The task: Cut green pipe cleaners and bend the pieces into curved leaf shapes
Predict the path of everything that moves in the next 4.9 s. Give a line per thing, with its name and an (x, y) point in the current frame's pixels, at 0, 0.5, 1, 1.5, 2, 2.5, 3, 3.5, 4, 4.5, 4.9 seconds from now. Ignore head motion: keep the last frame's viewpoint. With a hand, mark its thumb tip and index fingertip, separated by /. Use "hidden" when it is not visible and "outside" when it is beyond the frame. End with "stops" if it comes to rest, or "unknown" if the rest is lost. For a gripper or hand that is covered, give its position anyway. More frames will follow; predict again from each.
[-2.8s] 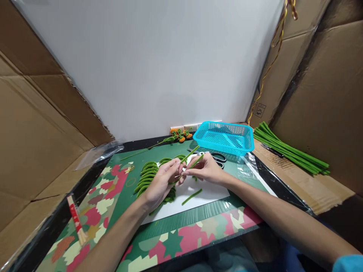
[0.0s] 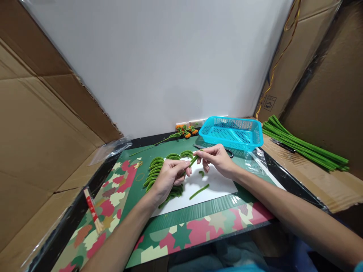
green pipe cleaner: (192, 162) (191, 163) (196, 159) (196, 156) (198, 156) (200, 154) (200, 151) (198, 153) (198, 151) (194, 150) (191, 149)
left hand: (193, 162)/(191, 175) (191, 156)/(191, 165) (194, 160)/(189, 174) (190, 157)/(190, 171) (191, 158)/(188, 173) (192, 160)/(189, 175) (190, 157)/(187, 170) (190, 157)/(185, 172) (187, 156)/(182, 169) (189, 156)/(185, 161) (181, 154)/(181, 153)
right hand: (197, 154)/(196, 162) (200, 149)/(197, 155) (206, 142)/(204, 147) (210, 138)/(207, 143) (212, 137)/(208, 142) (213, 135)/(210, 140) (215, 133)/(212, 138) (213, 136)/(209, 140) (215, 135)/(211, 139) (212, 137)/(212, 148) (210, 140)/(211, 151)

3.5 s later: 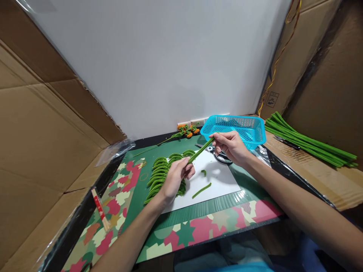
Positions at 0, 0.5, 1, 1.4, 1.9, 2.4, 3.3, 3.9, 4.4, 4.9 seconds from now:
green pipe cleaner: (200, 152) (199, 150) (196, 149) (192, 149) (195, 150) (194, 149) (192, 148) stops
left hand: (191, 156)/(187, 171) (189, 155)/(184, 169) (190, 156)/(187, 161) (183, 154)/(183, 152) (183, 154)/(183, 153) (182, 153)/(182, 148) (178, 151)/(177, 152) (176, 149)/(176, 147) (175, 149)/(174, 149) (174, 148)/(173, 144)
right hand: (214, 135)/(210, 139) (215, 134)/(212, 138) (213, 136)/(213, 146) (211, 139)/(212, 150) (212, 141)/(213, 148) (211, 140)/(212, 148) (208, 142)/(210, 151) (207, 144)/(208, 153) stops

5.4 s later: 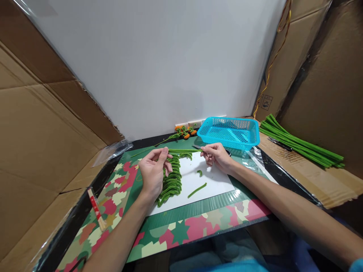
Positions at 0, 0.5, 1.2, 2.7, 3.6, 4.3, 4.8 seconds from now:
green pipe cleaner: (185, 151) (184, 153) (181, 155) (180, 158) (186, 157) (188, 159) (177, 161)
left hand: (169, 148)/(168, 152) (170, 148)/(168, 154) (167, 147)/(171, 150) (167, 147)/(170, 150) (179, 156)/(184, 156) (183, 160)/(186, 159) (166, 157)/(177, 160)
right hand: (200, 147)/(202, 156) (199, 150)/(204, 160) (194, 160)/(197, 164) (193, 164)/(197, 170) (201, 159)/(199, 159) (201, 160)/(195, 158) (192, 166)/(182, 158)

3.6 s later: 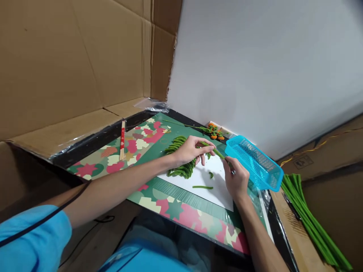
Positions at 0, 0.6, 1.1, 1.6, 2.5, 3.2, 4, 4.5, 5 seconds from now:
green pipe cleaner: (216, 152) (215, 154) (207, 149) (203, 146) (217, 153) (222, 156) (222, 153) (222, 143) (221, 152)
left hand: (217, 148)/(217, 150) (214, 153)/(213, 153) (206, 140)/(205, 149) (200, 138)/(197, 146) (220, 153)/(213, 152) (222, 154)/(214, 154) (224, 158)/(216, 156) (219, 146)/(213, 151) (225, 159)/(215, 160)
right hand: (225, 162)/(221, 161) (223, 163)/(219, 157) (214, 162)/(212, 150) (210, 158)/(214, 146) (224, 162)/(219, 152) (230, 165)/(226, 158) (218, 153)/(217, 155) (217, 159)/(223, 143) (221, 157)/(218, 153)

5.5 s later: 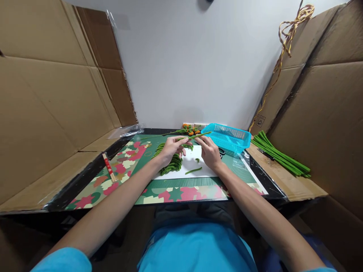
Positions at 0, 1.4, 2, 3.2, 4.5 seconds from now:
right hand: (202, 143)/(191, 137) (198, 143)/(194, 142) (196, 146)/(195, 148) (195, 144)/(193, 145) (197, 147)/(192, 146)

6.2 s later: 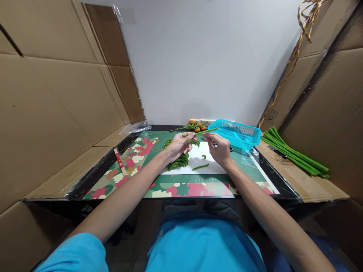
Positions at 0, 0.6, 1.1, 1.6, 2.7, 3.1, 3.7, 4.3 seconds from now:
green pipe cleaner: (199, 134) (199, 136) (200, 138) (200, 140) (198, 139) (200, 141) (199, 143) (198, 144)
left hand: (197, 133)/(194, 137) (199, 135)/(196, 136) (200, 138)/(196, 138) (202, 140)/(198, 141) (201, 138)/(196, 140) (202, 141)/(198, 143) (201, 143)/(198, 144) (201, 144)/(200, 146)
right hand: (207, 137)/(201, 136) (205, 140)/(200, 138) (201, 141)/(198, 142) (201, 144)/(199, 148) (201, 143)/(200, 139) (201, 143)/(198, 141) (200, 145)/(199, 144) (200, 144)/(199, 145)

